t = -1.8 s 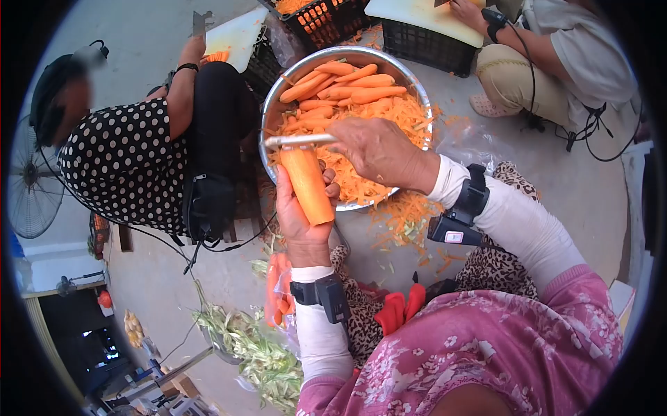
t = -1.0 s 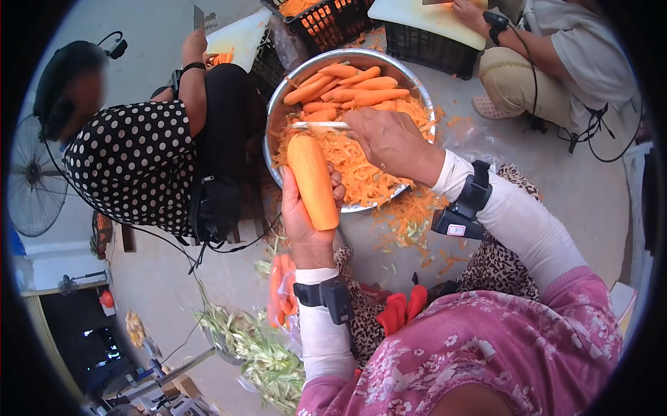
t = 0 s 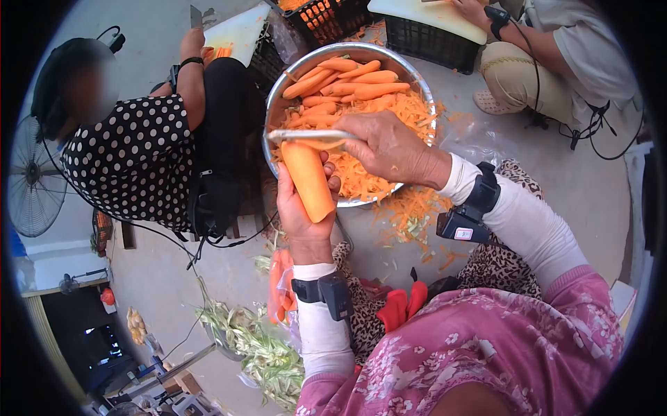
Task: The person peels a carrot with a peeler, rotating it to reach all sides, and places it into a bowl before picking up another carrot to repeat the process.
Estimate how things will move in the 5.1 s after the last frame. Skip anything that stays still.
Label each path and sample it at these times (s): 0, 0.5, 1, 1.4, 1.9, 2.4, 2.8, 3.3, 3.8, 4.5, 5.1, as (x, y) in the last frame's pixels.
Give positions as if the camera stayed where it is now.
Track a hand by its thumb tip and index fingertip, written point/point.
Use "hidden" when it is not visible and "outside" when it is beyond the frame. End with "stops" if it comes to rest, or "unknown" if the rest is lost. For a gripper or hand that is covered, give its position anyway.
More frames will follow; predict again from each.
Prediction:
large thick carrot: (308, 181) (311, 173) (300, 167) (307, 174) (309, 172) (308, 164) (327, 148) (332, 136) (341, 116) (340, 129) (333, 160)
metal vegetable peeler: (311, 135) (338, 91) (329, 108) (317, 154) (335, 98) (336, 118) (344, 139) (352, 112) (366, 84) (358, 66) (344, 61)
left hand: (274, 165)/(306, 146) (276, 159)/(311, 141) (272, 151)/(283, 137) (277, 162)/(303, 145) (272, 159)/(310, 139) (280, 158)/(289, 140) (319, 145)/(301, 122) (288, 141)/(289, 118) (302, 124)/(299, 111) (293, 137)/(332, 123) (302, 151)/(341, 137)
right hand: (346, 146)/(338, 132) (368, 106)/(365, 100) (358, 123)/(360, 116) (352, 160)/(345, 148) (363, 113)/(367, 109) (340, 144)/(341, 146) (345, 144)/(334, 155) (357, 125)/(342, 130) (367, 98)/(354, 103) (359, 93)/(352, 96) (346, 85)/(354, 91)

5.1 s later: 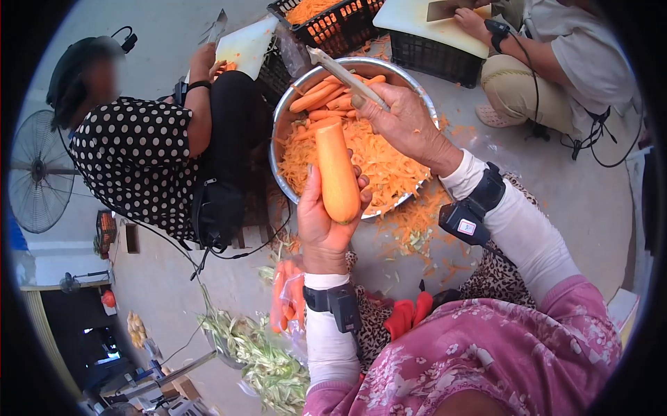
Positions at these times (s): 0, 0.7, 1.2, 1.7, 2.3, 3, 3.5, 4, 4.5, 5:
large thick carrot: (338, 174) (322, 178) (314, 177) (328, 176) (320, 180) (318, 176) (321, 175) (336, 177) (320, 176) (323, 179)
metal vegetable peeler: (348, 79) (332, 126) (329, 158) (351, 108) (334, 146) (338, 190) (342, 122) (351, 119) (340, 189) (342, 126)
left hand: (308, 165)/(346, 152) (294, 167)/(327, 160) (282, 169)/(317, 158) (299, 168)/(331, 160) (291, 172)/(321, 160) (291, 173)/(319, 162) (291, 173)/(322, 160) (306, 170)/(341, 161) (294, 172)/(321, 161) (297, 174)/(327, 164)
right hand: (350, 103)/(358, 107) (355, 135)/(361, 128) (353, 161)/(355, 155) (366, 114)/(374, 113) (358, 170)/(360, 162) (360, 193)/(360, 186) (359, 135)/(364, 132) (365, 129)/(374, 125) (364, 191)/(365, 184) (359, 139)/(365, 135)

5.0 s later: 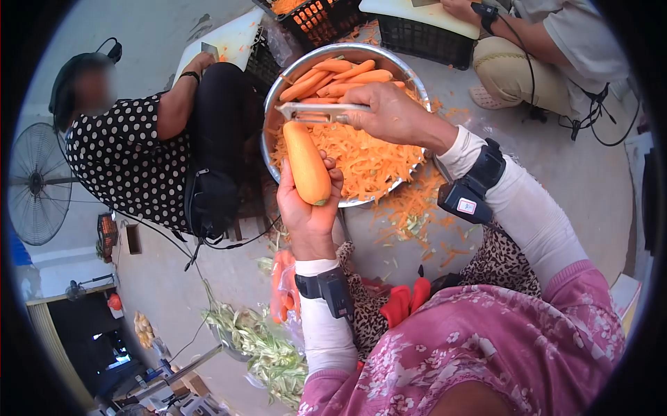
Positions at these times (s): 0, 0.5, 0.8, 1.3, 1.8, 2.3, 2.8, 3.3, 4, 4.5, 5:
large thick carrot: (307, 163) (319, 161) (306, 160) (299, 159) (308, 158) (318, 160) (304, 162) (322, 162) (309, 164) (300, 162) (309, 158)
metal vegetable peeler: (323, 108) (338, 95) (314, 142) (314, 169) (330, 93) (329, 98) (318, 175) (338, 91) (311, 114) (306, 158) (337, 90)
left hand: (281, 160)/(311, 148) (289, 154)/(325, 140) (274, 157)/(304, 139) (272, 159)/(297, 145) (283, 157)/(311, 143) (292, 152)/(324, 144) (277, 159)/(304, 148) (296, 154)/(326, 147) (280, 156)/(307, 144) (267, 162)/(296, 147) (277, 149)/(310, 140)
right hand: (341, 120)/(348, 115) (353, 102)/(363, 101) (336, 153)/(339, 150) (338, 169)/(337, 160) (347, 100)/(354, 99) (353, 104)/(362, 100) (346, 178)/(343, 170) (364, 98)/(371, 95) (335, 127)/(344, 120) (332, 160)/(334, 153) (358, 96)/(367, 93)

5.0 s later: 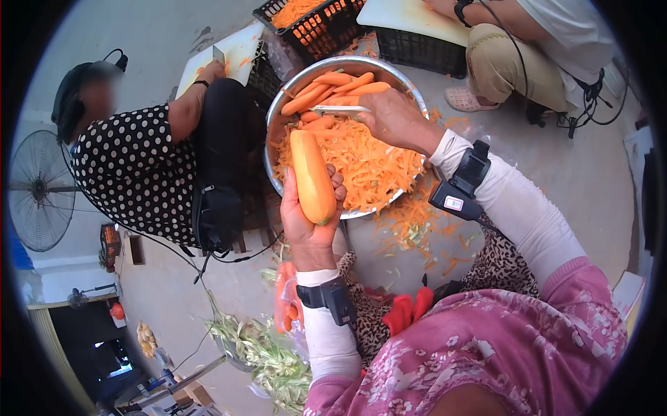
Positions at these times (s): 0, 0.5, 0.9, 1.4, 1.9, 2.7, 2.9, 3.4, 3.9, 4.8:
metal vegetable peeler: (339, 109) (314, 187) (342, 103) (316, 181) (319, 148) (328, 116) (315, 171) (339, 109) (317, 174) (330, 119)
left hand: (284, 169)/(314, 159) (279, 174)/(301, 160) (292, 172)/(321, 161) (281, 176)/(307, 164) (284, 176)/(312, 165) (288, 173)/(316, 163) (276, 174)/(302, 162) (294, 174)/(323, 163) (282, 176)/(304, 161) (292, 168)/(326, 160)
right hand: (359, 115)/(368, 112) (347, 185)/(344, 181) (367, 113)/(371, 111) (351, 181)/(351, 174) (350, 156)/(345, 146) (354, 126)/(353, 120) (348, 170)/(342, 162) (368, 121)/(368, 115) (349, 173)/(343, 163) (362, 122)/(365, 119)

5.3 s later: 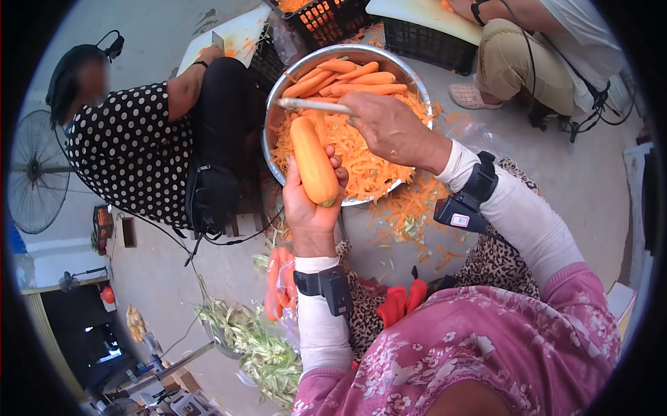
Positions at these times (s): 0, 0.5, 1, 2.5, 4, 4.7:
metal vegetable peeler: (316, 105) (315, 158) (334, 89) (341, 95) (333, 101) (331, 97)
right hand: (356, 121)/(350, 110) (352, 159)/(341, 147) (363, 101)/(364, 97) (367, 105)/(369, 99) (360, 108)/(364, 102) (358, 104)/(355, 93)

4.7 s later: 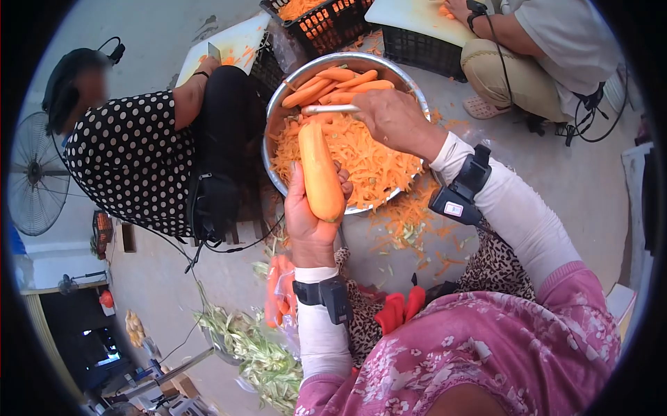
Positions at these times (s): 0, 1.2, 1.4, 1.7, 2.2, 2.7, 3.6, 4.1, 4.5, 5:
large thick carrot: (321, 173) (301, 168) (302, 172) (315, 171) (302, 171) (307, 170) (303, 175) (320, 176) (303, 177) (323, 172)
metal vegetable peeler: (331, 108) (314, 178) (316, 168) (338, 109) (317, 183) (324, 122) (321, 175) (318, 125) (320, 152) (332, 110)
left hand: (288, 163)/(323, 155) (269, 166)/(300, 157) (277, 166)/(301, 158) (289, 161)/(320, 153) (281, 163)/(304, 151) (282, 164)/(308, 148) (275, 170)/(301, 157) (292, 160)/(319, 152) (273, 169)/(299, 153) (295, 157)/(328, 139)
right hand: (358, 115)/(354, 104) (348, 179)/(341, 173) (349, 170)/(340, 156) (361, 117)/(364, 112) (355, 180)/(342, 170) (355, 134)/(351, 126) (356, 180)/(347, 167) (350, 132)/(351, 122) (353, 162)/(349, 153) (361, 116)/(359, 109)

